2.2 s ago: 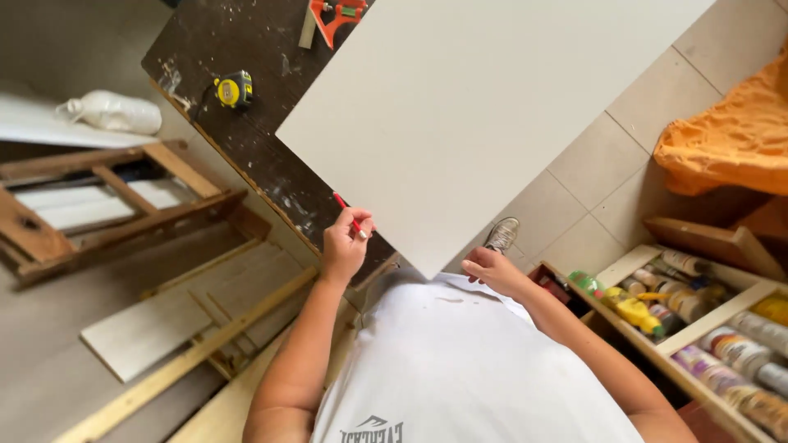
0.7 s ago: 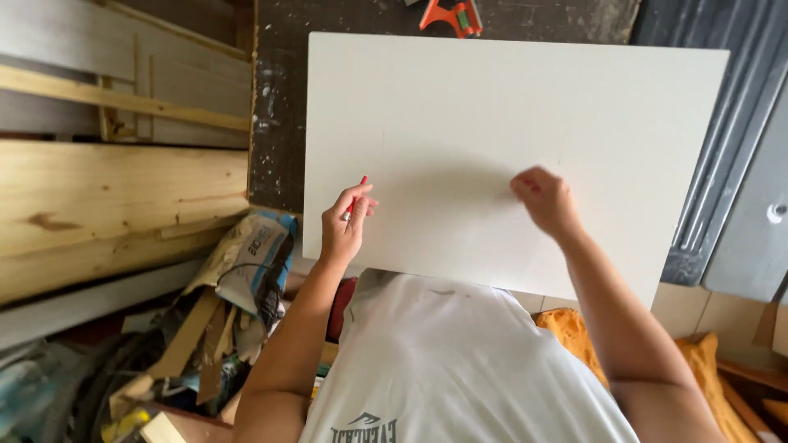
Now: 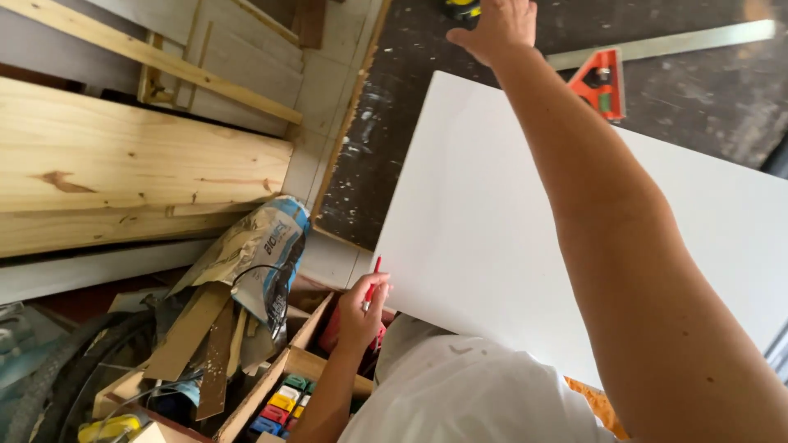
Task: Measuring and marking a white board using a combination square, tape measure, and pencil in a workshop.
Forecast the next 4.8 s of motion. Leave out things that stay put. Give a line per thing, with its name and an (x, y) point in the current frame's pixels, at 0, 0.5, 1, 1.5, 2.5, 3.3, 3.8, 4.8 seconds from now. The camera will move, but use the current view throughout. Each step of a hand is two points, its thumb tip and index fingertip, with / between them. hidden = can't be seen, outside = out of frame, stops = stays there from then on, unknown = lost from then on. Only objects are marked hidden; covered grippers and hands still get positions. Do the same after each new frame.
red pencil: (372, 283) (368, 234) (493, 278) (533, 295) (372, 159) (374, 163) (372, 169) (370, 171)
yellow and black tape measure: (462, 7) (454, 113) (543, 311) (569, 350) (662, 285) stops
left hand: (383, 286)/(389, 279) (390, 245)/(386, 226) (510, 286)/(506, 282) (548, 335)/(546, 321) (399, 177)/(397, 172) (402, 180)/(396, 174) (398, 183)/(393, 176) (396, 187)/(392, 180)
right hand: (448, 33)/outside (467, 126)/(474, 96) (512, 317)/(515, 275) (531, 356)/(545, 324) (649, 273)/(647, 270) stops

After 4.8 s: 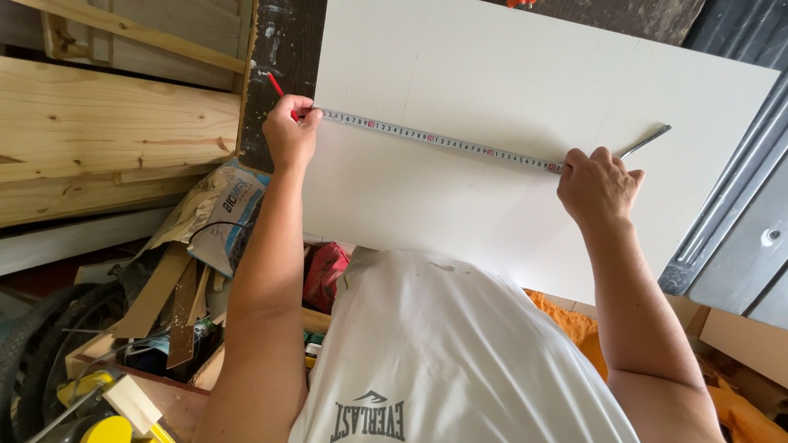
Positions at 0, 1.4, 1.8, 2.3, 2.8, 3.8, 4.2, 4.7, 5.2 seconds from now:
red pencil: (283, 96) (284, 91) (284, 92) (280, 77) outside (507, 9) stops
yellow and black tape measure: (577, 175) (578, 174) (577, 173) (589, 155) (634, 62) (621, 58) stops
left hand: (316, 113)/(310, 105) (317, 107)/(313, 99) (316, 107)/(313, 100) (316, 91)/(312, 81) outside (527, 4)/(521, 7) (516, 13)/(516, 12) (517, 10)/(517, 13) (518, 6)/(517, 13)
right hand: (575, 167)/(570, 169) (577, 166)/(570, 170) (576, 165)/(570, 171) (583, 147)/(575, 154) (630, 54)/(620, 67) (622, 51)/(609, 57) stops

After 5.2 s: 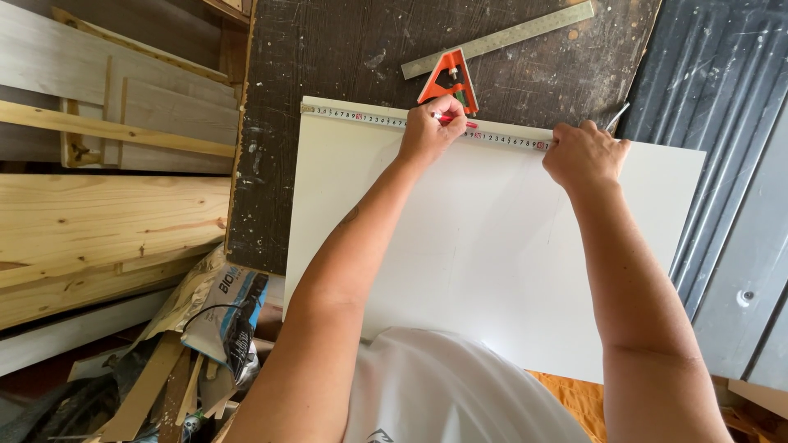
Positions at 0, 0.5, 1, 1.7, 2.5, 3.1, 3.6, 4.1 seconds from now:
red pencil: (454, 121) (423, 123) (432, 244) (460, 286) (327, 326) (338, 324) (372, 312) (455, 308)
yellow and black tape measure: (563, 149) (558, 172) (478, 273) (493, 317) (440, 329) (443, 344) (446, 350) (450, 340)
left hand: (462, 118)/(462, 124) (438, 133)/(437, 141) (439, 266)/(433, 267) (465, 312)/(462, 310) (337, 340)/(335, 344) (345, 341)/(347, 342) (384, 333)/(388, 321) (439, 340)/(463, 325)
right hand: (562, 143)/(554, 146) (550, 165)/(541, 171) (461, 267)/(461, 267) (474, 308)/(474, 308) (437, 314)/(439, 312) (437, 326)/(457, 304) (475, 385)/(484, 363) outside

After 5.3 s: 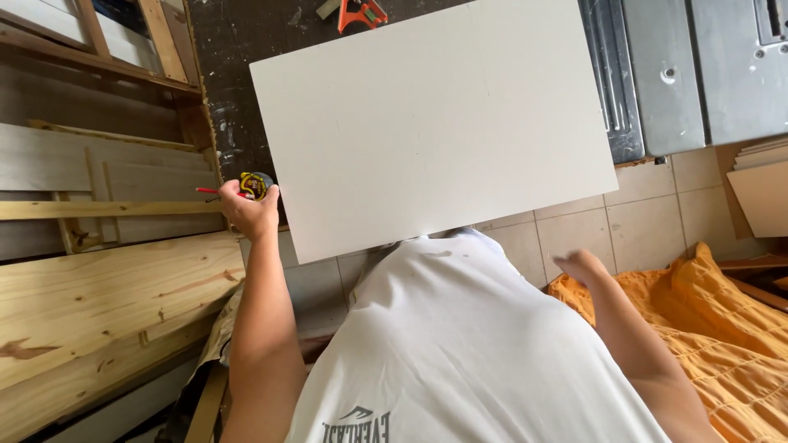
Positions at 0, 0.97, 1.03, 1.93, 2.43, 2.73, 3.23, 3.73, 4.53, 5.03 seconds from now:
red pencil: (222, 192) (317, 182) (329, 185) (405, 137) (405, 138) (405, 136) (406, 137) (251, 135) (332, 190) (403, 181)
yellow and black tape measure: (255, 187) (261, 189) (261, 189) (261, 189) (261, 189) (261, 189) (261, 189) (292, 199) (347, 215) (451, 201)
left hand: (272, 188)/(235, 181) (318, 172)/(326, 179) (334, 176)/(337, 183) (408, 139)/(411, 139) (409, 140)/(411, 141) (410, 140)/(411, 140) (411, 139)/(412, 139) (281, 151)/(275, 140) (355, 239)/(342, 193) (429, 213)/(419, 195)
right hand: (548, 265)/(565, 273) (630, 262)/(625, 258) (598, 244)/(590, 249) (558, 292)/(561, 296) (545, 285)/(548, 290) (542, 292)/(544, 297) (539, 288)/(541, 293) (551, 238)/(553, 239) (367, 262)/(354, 188) (431, 227)/(436, 188)

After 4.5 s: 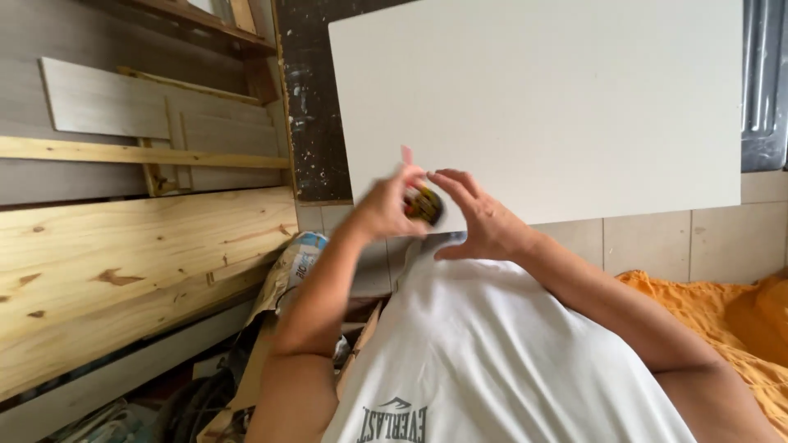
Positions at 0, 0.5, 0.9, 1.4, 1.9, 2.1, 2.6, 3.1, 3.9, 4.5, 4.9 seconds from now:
red pencil: (408, 172) (487, 172) (490, 119) outside outside outside outside (522, 68) (504, 113) stops
yellow and black tape measure: (422, 203) (541, 201) (522, 205) (531, 251) (509, 255) stops
left hand: (426, 228)/(417, 175) (513, 210)/(503, 189) (498, 161)/(492, 141) outside outside outside outside (530, 68)/(523, 79) (502, 122)/(503, 126) stops
right hand: (438, 255)/(434, 175) (512, 225)/(521, 181) (499, 222)/(516, 201) (526, 226)/(513, 242) (504, 224)/(490, 241) (506, 221)/(490, 241) (504, 222)/(491, 239) (504, 221)/(490, 236) (502, 220)/(493, 231) stops

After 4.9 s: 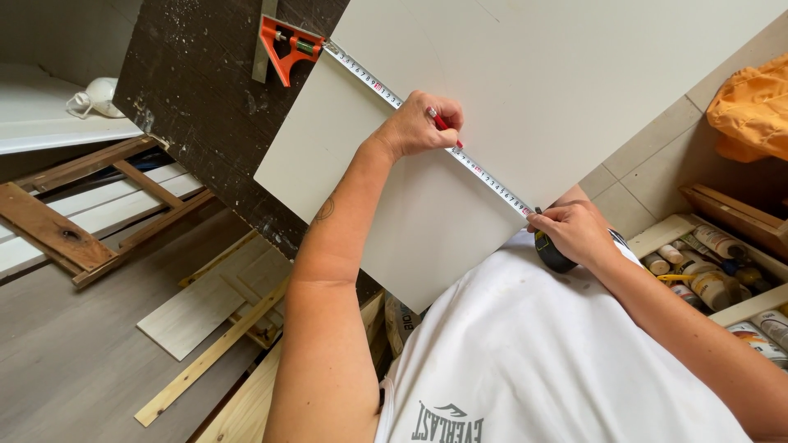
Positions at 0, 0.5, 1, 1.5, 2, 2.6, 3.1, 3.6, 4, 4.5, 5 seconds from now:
red pencil: (446, 129) (333, 80) (302, 157) (288, 171) (346, 186) (452, 222) (458, 211) (444, 191) (423, 197) (416, 201) (415, 203)
yellow and black tape measure: (555, 249) (551, 254) (545, 256) (531, 260) (523, 263) (535, 250) (583, 226) (609, 200) (610, 186) (618, 182) (618, 180)
left hand: (451, 137)/(454, 140) (338, 78)/(353, 70) (336, 149)/(319, 143) (324, 160)/(297, 153) (370, 188)/(368, 187) (473, 235)/(470, 234) (488, 222)/(482, 225) (465, 197)/(467, 186) (418, 191)/(429, 182) (409, 181)/(425, 197) (414, 180)/(425, 201)
right hand: (527, 213)/(528, 225) (532, 219)/(525, 237) (519, 227)/(519, 237) (504, 235)/(504, 243) (495, 239)/(497, 247) (498, 236)/(506, 242) (546, 216)/(547, 219) (573, 179)/(571, 192) (573, 163)/(572, 178) stops

